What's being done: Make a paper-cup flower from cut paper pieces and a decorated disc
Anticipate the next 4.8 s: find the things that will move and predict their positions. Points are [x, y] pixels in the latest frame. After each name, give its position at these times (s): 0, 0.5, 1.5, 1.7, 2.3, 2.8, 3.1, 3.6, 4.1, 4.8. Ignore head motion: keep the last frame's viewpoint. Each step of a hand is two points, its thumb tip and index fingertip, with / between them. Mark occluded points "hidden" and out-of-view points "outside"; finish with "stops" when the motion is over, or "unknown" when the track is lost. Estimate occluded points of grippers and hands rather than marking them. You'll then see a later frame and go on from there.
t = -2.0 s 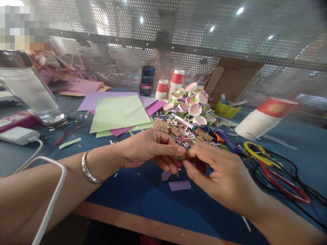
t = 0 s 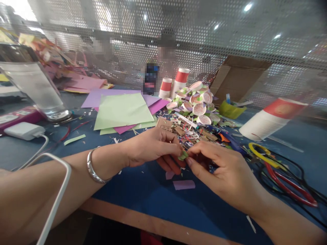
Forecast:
small green paper piece: [183, 156] [184, 156] [165, 169] [162, 169] stops
white paper-cup disc with red pattern: hidden hidden [166, 142] [166, 142] [163, 146] [162, 143] [165, 138] [185, 143] [181, 130] [171, 119]
left hand: [187, 156]/[184, 157] [187, 157]/[185, 158] [168, 168]/[164, 170] [167, 164]/[159, 168] [163, 154]/[167, 156] [164, 150]/[165, 135] [165, 145]/[168, 130] [174, 149]/[202, 132] [181, 131]/[178, 129] [169, 113]/[167, 121]
right hand: [190, 158]/[189, 166] [190, 156]/[191, 164] [194, 151]/[193, 158] [195, 151]/[194, 157] [201, 146]/[200, 152] [189, 156]/[193, 162] [186, 155]/[190, 158] [189, 149]/[192, 152] [194, 145]/[193, 149] [273, 152]/[273, 154]

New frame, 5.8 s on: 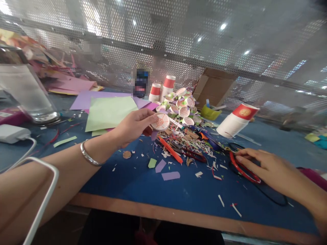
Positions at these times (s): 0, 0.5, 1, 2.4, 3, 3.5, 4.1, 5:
white paper-cup disc with red pattern: [160, 122] [160, 121] [161, 122] [163, 126] [162, 126] [163, 126] [163, 127] [151, 146]
red and yellow scissors: [232, 154] [232, 156] [245, 162] [208, 172] [209, 174] [228, 153] [224, 147] [204, 135]
left hand: [160, 117]/[157, 122] [158, 116]/[157, 123] [159, 117]/[158, 123] [163, 120]/[161, 123] [162, 120]/[160, 124] [162, 120]/[161, 123] [163, 121]/[163, 125] [159, 137]/[163, 133]
right hand: [238, 155]/[235, 156] [236, 166]/[235, 159] [238, 172]/[238, 168] [218, 186]/[215, 170] [227, 206]/[230, 211] [265, 165]/[267, 164] [243, 153]/[241, 149] unknown

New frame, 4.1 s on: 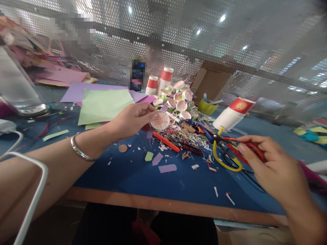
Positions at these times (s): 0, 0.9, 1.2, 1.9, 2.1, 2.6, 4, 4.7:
white paper-cup disc with red pattern: [160, 120] [147, 140] stops
red and yellow scissors: [220, 140] [201, 127] [194, 123] [188, 121] [190, 122] [194, 141] [203, 158] [183, 158]
left hand: [160, 114]/[159, 118] [155, 130]/[159, 126] [183, 134]/[178, 141] [180, 127]/[170, 143] [181, 133]/[177, 149] [183, 157]/[176, 178] [175, 161]/[179, 193] [160, 163]/[164, 179]

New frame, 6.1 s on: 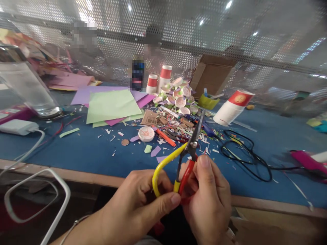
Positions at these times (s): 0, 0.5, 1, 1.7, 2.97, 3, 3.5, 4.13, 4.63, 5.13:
red and yellow scissors: [191, 150] [189, 155] [203, 150] [199, 153] [187, 159] [189, 158] [188, 148] [191, 148] [187, 136] [182, 135]
left hand: [183, 196]/[168, 209] [183, 162]/[167, 178] [189, 144]/[180, 172] [170, 165]/[176, 189] [166, 177]/[167, 203] [168, 175]/[169, 201] [169, 169]/[168, 186] [169, 170]/[170, 195] [176, 141]/[173, 165] [164, 137]/[166, 168]
right hand: [203, 160]/[194, 184] [201, 161]/[195, 183] [210, 150]/[196, 160] [206, 149]/[204, 173] [192, 155]/[199, 183] [194, 153]/[200, 181] [193, 146]/[197, 171] [195, 142]/[197, 169] [197, 132]/[191, 158] [203, 132]/[191, 146]

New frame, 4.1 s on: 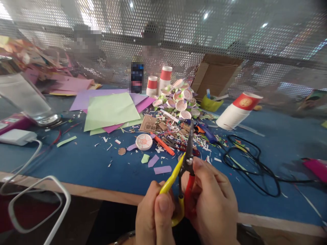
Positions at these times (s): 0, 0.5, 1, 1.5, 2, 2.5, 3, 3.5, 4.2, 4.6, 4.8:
red and yellow scissors: [187, 165] [181, 156] [176, 153] [176, 145] [173, 149] [177, 153] [174, 150] [209, 148] [207, 147] [204, 155] [199, 147]
left hand: [162, 191]/[164, 216] [170, 159]/[167, 185] [156, 155]/[159, 187] [162, 145]/[163, 172] [152, 154]/[153, 154] [153, 160]/[163, 184] [181, 185]/[167, 192] [170, 166]/[168, 160] [149, 112]/[138, 122] [136, 116]/[137, 120] [146, 134]/[144, 129]
right hand: [193, 157]/[195, 187] [194, 149]/[187, 175] [202, 147]/[189, 158] [200, 145]/[187, 167] [175, 158]/[176, 176] [184, 159]/[185, 182] [184, 154]/[181, 176] [218, 152]/[231, 181] [210, 150]/[215, 157] [196, 153]/[209, 158] [177, 135]/[183, 142]

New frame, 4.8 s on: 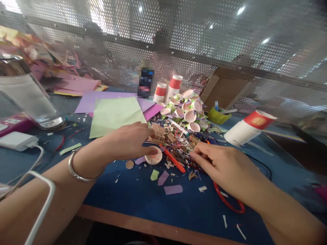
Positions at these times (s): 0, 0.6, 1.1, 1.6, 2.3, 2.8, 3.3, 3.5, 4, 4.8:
white paper-cup disc with red pattern: [153, 155] [153, 155] [155, 153] [170, 126] [173, 131] [171, 131] [171, 130] [170, 130] [170, 130] [170, 125]
blue hot glue gun: [212, 140] [213, 143] [218, 142] [238, 123] [230, 128] [224, 133] [224, 133] [224, 133] [223, 133] [228, 132]
left hand: [159, 149]/[155, 141] [152, 148]/[147, 150] [152, 144]/[146, 147] [167, 126]/[163, 123] [169, 131]/[166, 127] [168, 130]/[166, 126] [169, 129]/[165, 126] stops
right hand: [192, 153]/[197, 161] [212, 146]/[216, 146] [214, 147]/[216, 144] [234, 132]/[231, 128] [217, 140]/[218, 149] [208, 148]/[204, 146] [208, 144]/[201, 144] [208, 144]/[201, 142] [209, 144]/[202, 144] [211, 144]/[204, 143]

